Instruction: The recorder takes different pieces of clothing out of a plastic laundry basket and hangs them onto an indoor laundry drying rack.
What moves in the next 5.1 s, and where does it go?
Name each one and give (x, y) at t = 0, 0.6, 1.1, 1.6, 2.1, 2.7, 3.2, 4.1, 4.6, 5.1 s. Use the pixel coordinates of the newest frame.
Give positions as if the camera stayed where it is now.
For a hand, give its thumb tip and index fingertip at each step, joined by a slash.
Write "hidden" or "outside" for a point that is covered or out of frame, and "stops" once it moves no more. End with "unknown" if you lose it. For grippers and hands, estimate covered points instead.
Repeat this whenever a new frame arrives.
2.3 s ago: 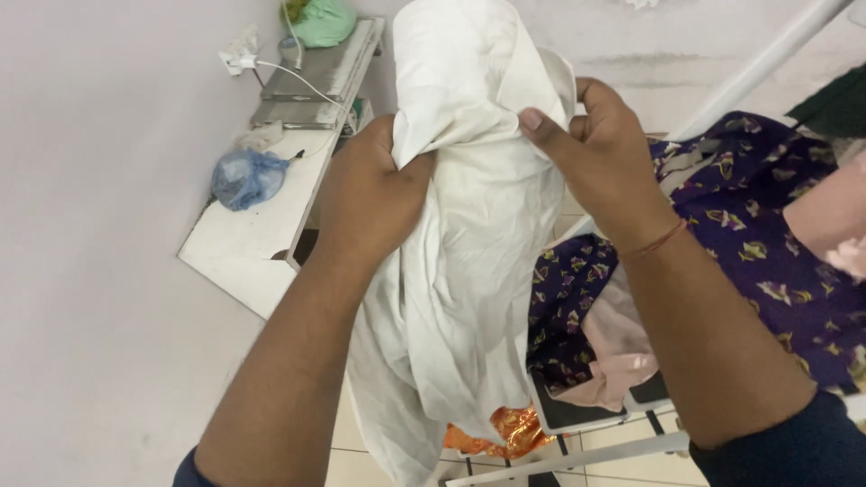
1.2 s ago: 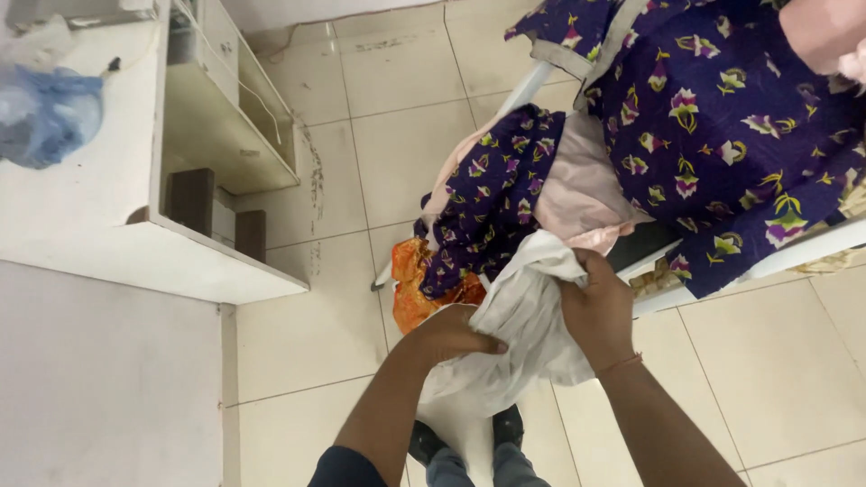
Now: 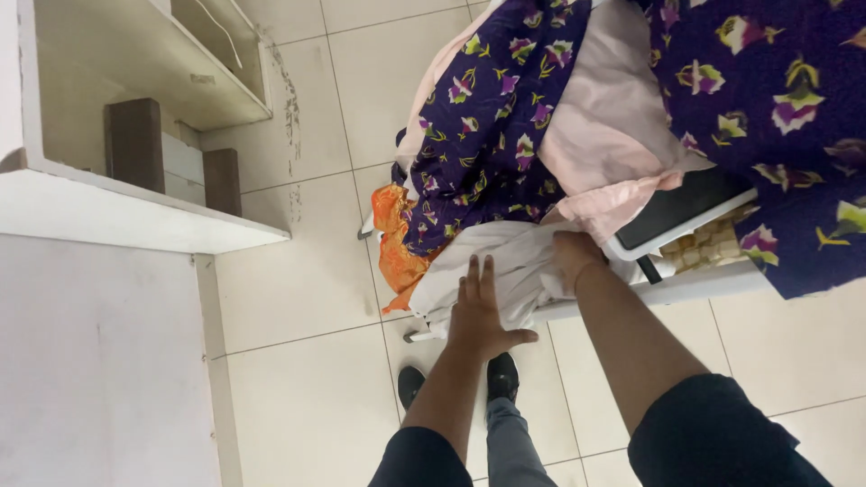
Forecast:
white garment: (498, 271) (488, 275) (476, 281) (486, 292) (492, 290) (538, 305) (538, 305) (538, 305) (538, 305) hidden
left hand: (531, 336)/(482, 254) (490, 304)/(470, 254) (504, 291)/(499, 267) (501, 329)/(499, 298) (513, 332)/(507, 301) (522, 293)/(512, 283) (650, 323)/(631, 301) unknown
right hand: (537, 248)/(552, 232) (500, 299)/(519, 243) (531, 244)/(536, 231) (522, 270)/(530, 258) (535, 290)/(550, 262) (545, 290)/(547, 269) (710, 365)/(714, 310) unknown

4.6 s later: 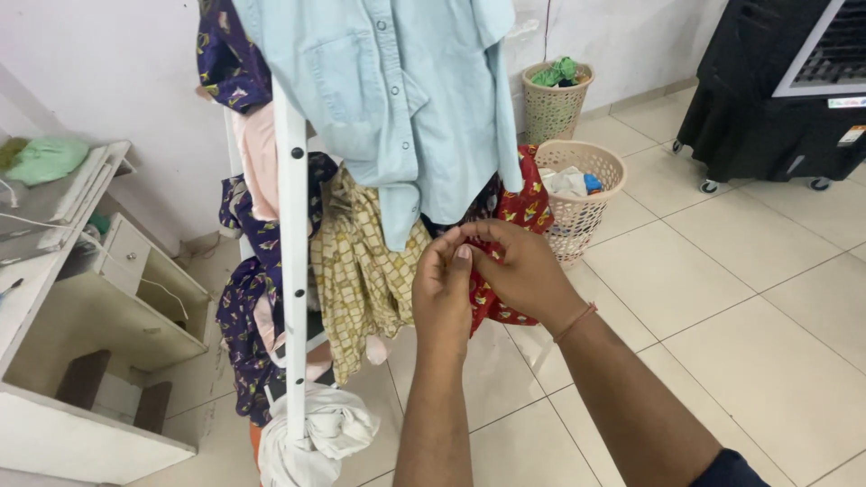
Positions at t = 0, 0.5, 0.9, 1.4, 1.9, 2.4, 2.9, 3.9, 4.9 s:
white collared shirt: (564, 183) (564, 183) (564, 183) (564, 183) (564, 183) (564, 183) (564, 183) (564, 183) (538, 231)
left hand: (462, 249)/(460, 232) (549, 145)/(545, 131) (591, 131)/(584, 104) (604, 115)/(592, 87) (654, 86)/(647, 87) (599, 73)/(612, 82) (565, 91)/(577, 100) (555, 153)/(555, 164) (549, 236)/(542, 248)
right hand: (471, 252)/(464, 230) (551, 146)/(547, 130) (592, 131)/(589, 98) (610, 117)/(605, 85) (653, 90)/(651, 87) (633, 77)/(622, 76) (600, 92)/(591, 98) (571, 152)/(566, 157) (564, 226)/(553, 216)

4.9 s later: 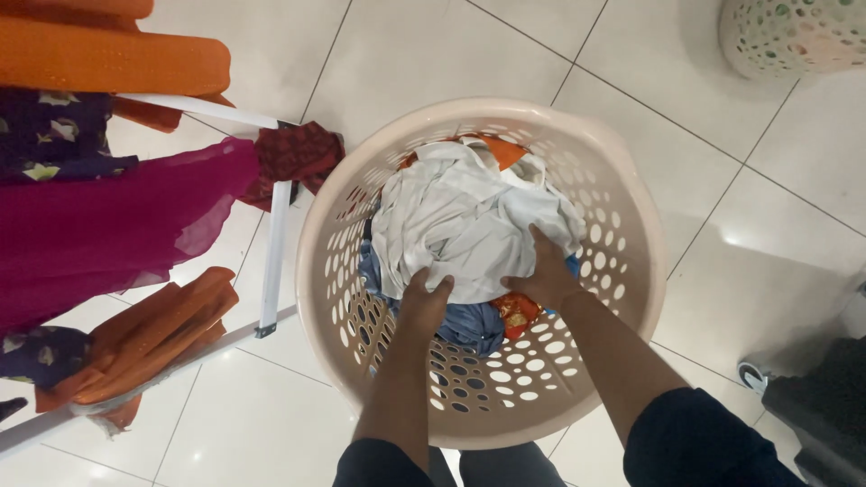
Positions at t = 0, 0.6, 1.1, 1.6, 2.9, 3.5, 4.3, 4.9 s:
white collared shirt: (467, 223) (484, 218) (472, 224) (479, 227) hidden hidden hidden hidden
left hand: (449, 277)/(425, 270) (467, 300)/(453, 286) (457, 284)/(445, 280) (454, 282)/(440, 277) unknown
right hand: (505, 284)/(534, 225) (514, 276)/(524, 262) (530, 230)/(531, 203) (537, 249)/(538, 244) unknown

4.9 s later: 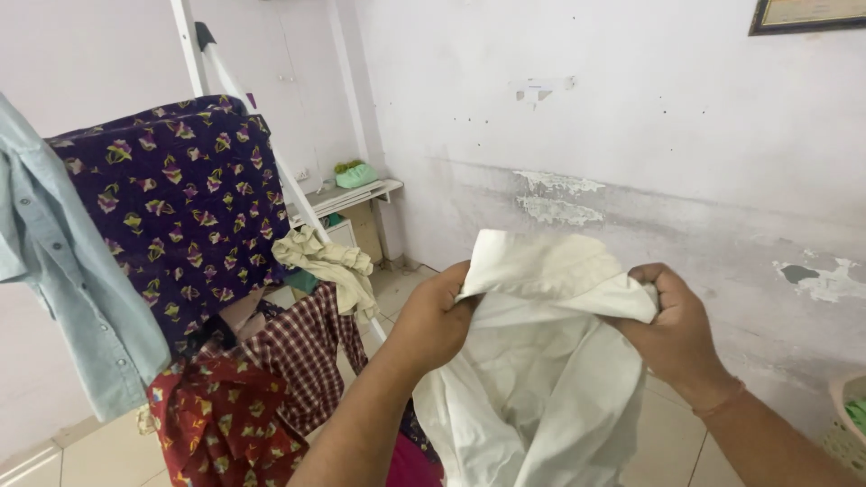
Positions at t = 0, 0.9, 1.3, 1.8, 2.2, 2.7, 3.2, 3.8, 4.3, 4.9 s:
white collared shirt: (539, 365) (300, 451) (247, 409) (272, 363) (312, 365) (441, 466) outside outside outside outside
left hand: (478, 302)/(495, 272) (106, 371)/(129, 355) (13, 299)/(10, 294) (84, 325)/(52, 268) (128, 355)/(148, 330) (250, 443)/(288, 418) outside outside outside outside
right hand: (602, 316)/(618, 282) (385, 430)/(378, 406) (280, 284)/(283, 277) (334, 246)/(326, 235) (379, 276)/(368, 269) (523, 410)/(535, 386) (547, 484)/(552, 477) (485, 445)/(497, 432) (452, 453)/(464, 439) (438, 485)/(437, 463)

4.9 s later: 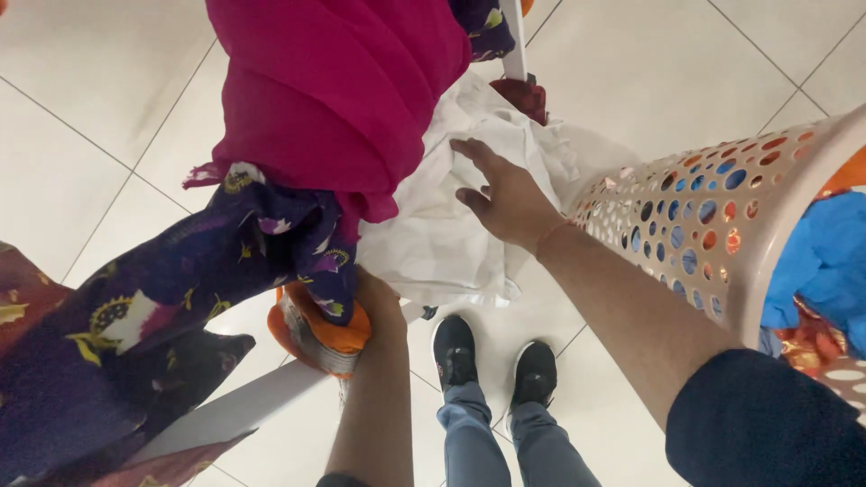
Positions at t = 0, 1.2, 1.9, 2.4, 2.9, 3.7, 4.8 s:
white collared shirt: (453, 203) (468, 195) (451, 230) stops
left hand: (369, 292)/(358, 274) (430, 251)/(433, 269) (431, 380)/(461, 366) outside unknown
right hand: (462, 195)/(453, 142) (480, 258)/(482, 205) outside/(561, 372) outside unknown

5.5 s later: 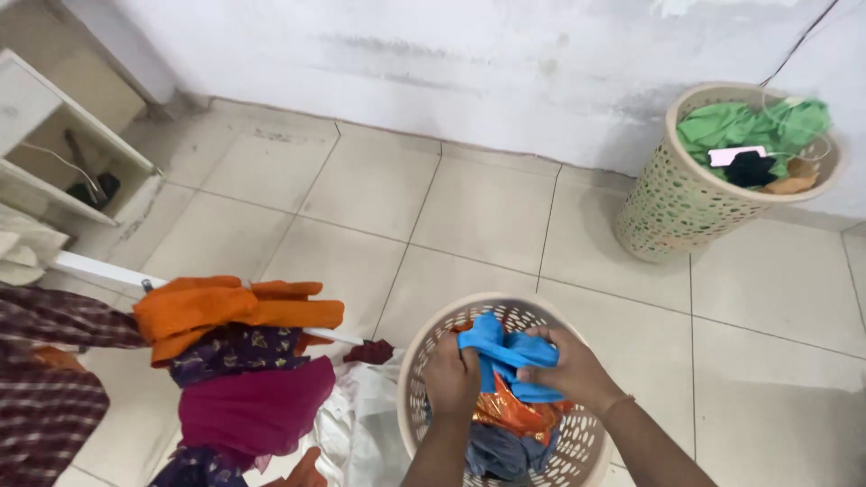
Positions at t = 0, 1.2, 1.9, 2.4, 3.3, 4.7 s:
bright blue T-shirt: (507, 354) (442, 361) outside outside outside outside
left hand: (464, 344)/(462, 341) outside outside outside unknown
right hand: (520, 374)/(530, 334) (773, 193)/(741, 147) (727, 155)/(693, 132) outside outside outside

